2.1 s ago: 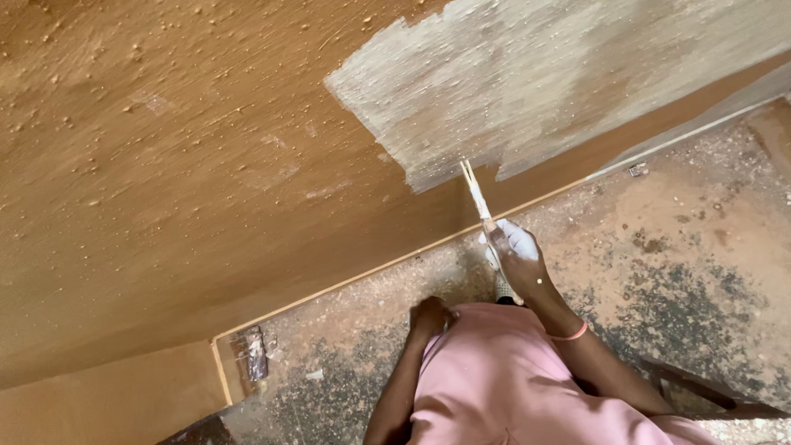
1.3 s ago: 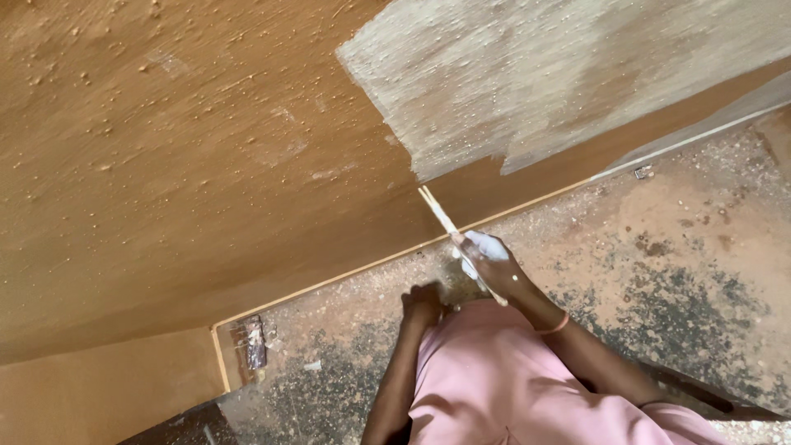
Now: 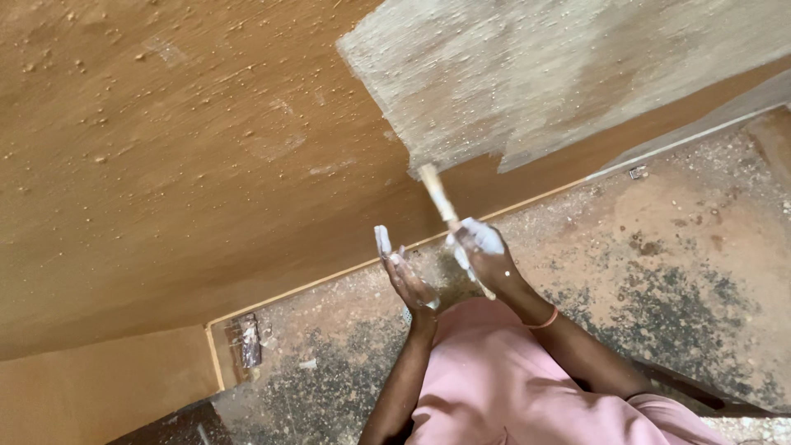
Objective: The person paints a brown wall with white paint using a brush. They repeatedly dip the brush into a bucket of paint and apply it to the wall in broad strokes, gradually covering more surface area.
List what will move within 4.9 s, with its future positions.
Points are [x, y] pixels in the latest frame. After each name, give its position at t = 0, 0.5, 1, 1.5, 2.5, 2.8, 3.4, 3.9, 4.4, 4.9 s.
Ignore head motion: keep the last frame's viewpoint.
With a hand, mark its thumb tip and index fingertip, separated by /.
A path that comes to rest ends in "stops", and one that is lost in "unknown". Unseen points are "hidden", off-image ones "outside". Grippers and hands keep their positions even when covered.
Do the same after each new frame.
flat paintbrush with pale bristles: [449, 219] [435, 221] [457, 202] [447, 215] [470, 202] [548, 175] [538, 179] [471, 210] [515, 181] [600, 154]
left hand: [394, 261]/[381, 234] [388, 260]/[379, 233] [389, 258]/[382, 230] [386, 256]/[381, 229] [384, 257]/[379, 232] [384, 255]/[379, 228] [384, 255]/[382, 229] [390, 256]/[387, 228] [390, 253]/[387, 226] [405, 250]/[400, 225]
right hand: [455, 229]/[451, 243] [442, 233]/[439, 244] [462, 210]/[454, 220] [457, 234]/[448, 230] [478, 214]/[470, 221] [543, 188]/[527, 193] [536, 188]/[521, 198] [478, 216]/[472, 225] [518, 192]/[505, 206] [604, 164]/[575, 176]

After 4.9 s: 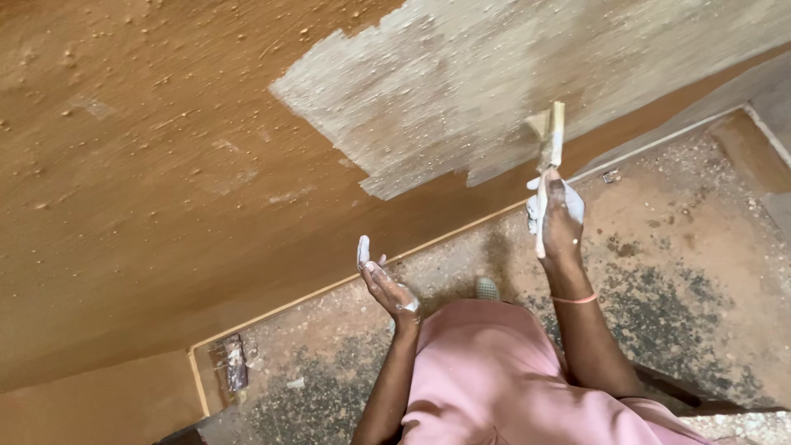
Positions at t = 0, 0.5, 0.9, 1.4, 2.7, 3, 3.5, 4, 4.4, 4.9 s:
flat paintbrush with pale bristles: [551, 162] [523, 166] [545, 158] [579, 154] [442, 216] [475, 201] [452, 204] [411, 224] [418, 221] [478, 203]
left hand: [367, 265]/[365, 240] [407, 260]/[400, 235] [415, 259]/[404, 235] [414, 258]/[406, 233] [361, 276]/[357, 250] [331, 277]/[333, 250] [311, 281]/[314, 254] [341, 259]/[336, 238] [368, 246]/[348, 228] [375, 238]/[356, 220]
right hand: [554, 172]/[530, 184] [537, 179]/[518, 195] [544, 177]/[531, 181] [582, 165]/[563, 171] [450, 233]/[444, 236] [472, 216]/[462, 220] [450, 212]/[440, 226] [416, 235]/[411, 246] [424, 241]/[418, 247] [469, 218]/[463, 219]

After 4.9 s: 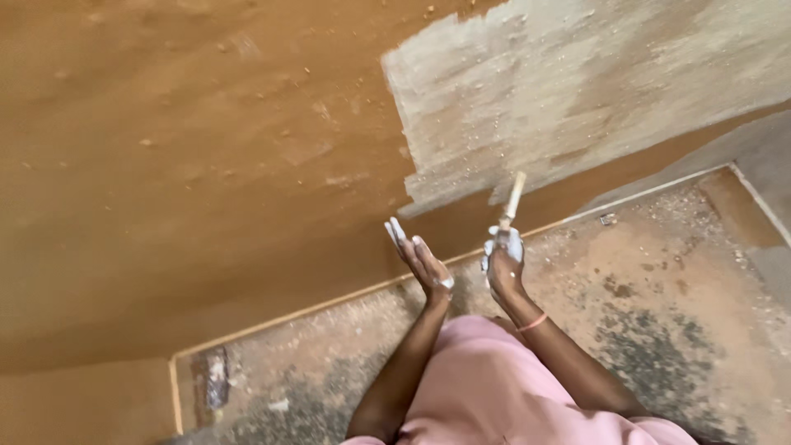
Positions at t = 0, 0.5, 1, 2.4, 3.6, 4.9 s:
flat paintbrush with pale bristles: [509, 214] [491, 212] [402, 237] [427, 214] [520, 177] [445, 216]
left hand: [414, 238]/[393, 221] [411, 244]/[391, 229] [389, 264]/[370, 245] [382, 266]/[368, 245] [391, 268]/[377, 247] [375, 259]/[368, 239]
right hand: [500, 228]/[493, 229] [488, 228]/[479, 228] [414, 249]/[411, 257] [435, 229]/[426, 242] [518, 193]/[503, 200] [453, 237]/[447, 239]

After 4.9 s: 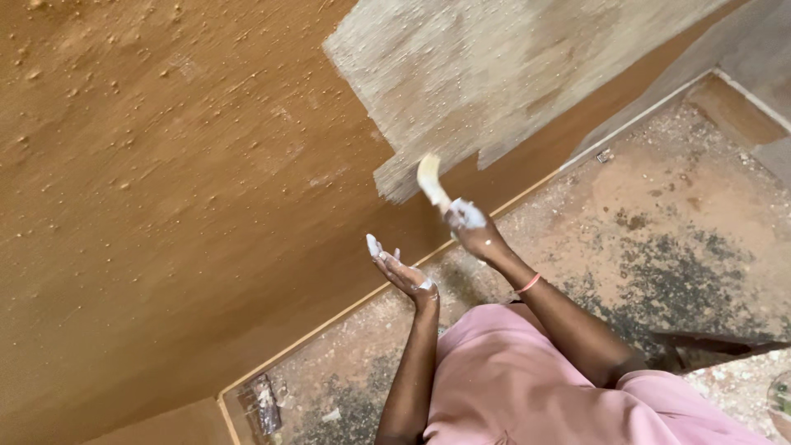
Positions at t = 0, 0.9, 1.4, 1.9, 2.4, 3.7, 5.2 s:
flat paintbrush with pale bristles: [440, 198] [448, 209] [526, 134] [463, 203] [498, 137] [516, 190] [495, 171]
left hand: [381, 254]/[370, 237] [385, 259]/[372, 242] [405, 245]/[389, 229] [428, 235]/[411, 221] [433, 233]/[415, 221] [434, 215]/[420, 208] [442, 212]/[417, 194]
right hand: [452, 217]/[447, 220] [454, 222]/[455, 221] [523, 157]/[516, 163] [470, 219]/[473, 212] [503, 162]/[505, 155] [524, 202]/[526, 207] [506, 191]/[497, 190]

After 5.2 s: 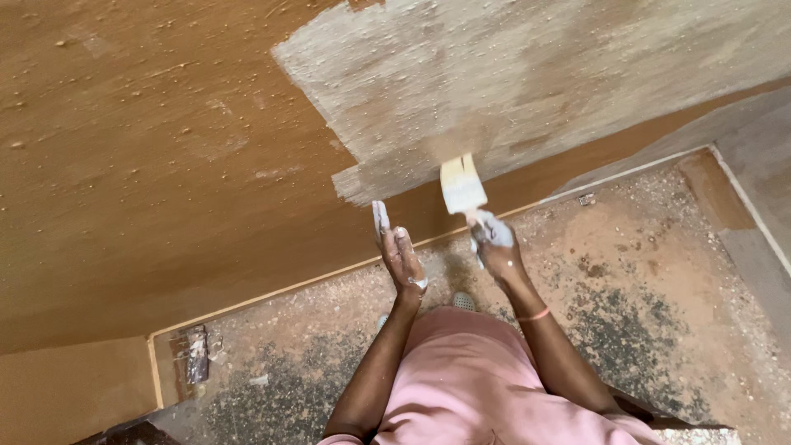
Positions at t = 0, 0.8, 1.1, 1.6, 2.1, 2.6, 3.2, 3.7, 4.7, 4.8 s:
flat paintbrush with pale bristles: [466, 198] [441, 216] [429, 182] [406, 222] [395, 179] [374, 190] [368, 226] [381, 172] [378, 232] [379, 220]
left hand: [398, 229]/[379, 204] [389, 235]/[373, 211] [385, 239]/[367, 215] [373, 255]/[351, 235] [353, 268]/[331, 246] [329, 265]/[311, 242] [330, 270]/[318, 244] [328, 278]/[315, 250] [336, 268]/[324, 243] [337, 269]/[325, 244]
right hand: [471, 221]/[464, 217] [444, 230]/[436, 234] [440, 216]/[431, 209] [418, 232]/[406, 240] [404, 219]/[388, 209] [383, 223]/[369, 212] [380, 258]/[375, 251] [382, 214]/[393, 214] [390, 253]/[398, 248] [391, 248]/[396, 241]

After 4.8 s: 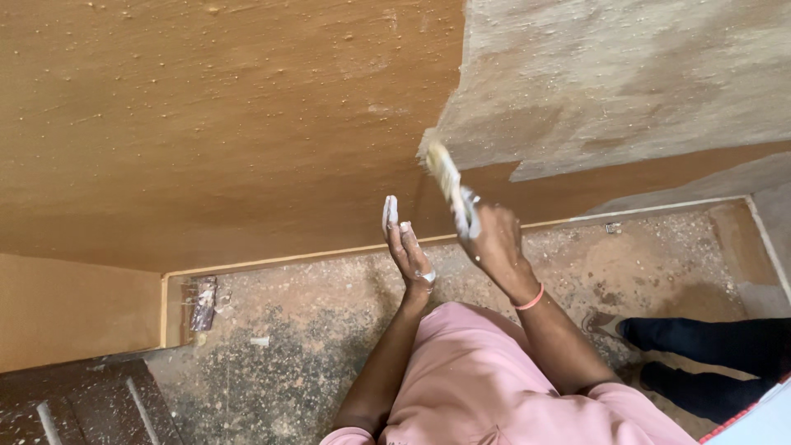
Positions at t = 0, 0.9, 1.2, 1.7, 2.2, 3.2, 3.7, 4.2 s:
flat paintbrush with pale bristles: [452, 187] [461, 156] [498, 103] [444, 199] [482, 121] [454, 151] [446, 177] [457, 204]
right hand: [460, 215]/[464, 210] [472, 195]/[474, 167] [496, 158]/[502, 139] [453, 220]/[453, 210] [486, 155]/[482, 156] [458, 181]/[458, 182] [447, 200]/[449, 201] [457, 210]/[458, 217]

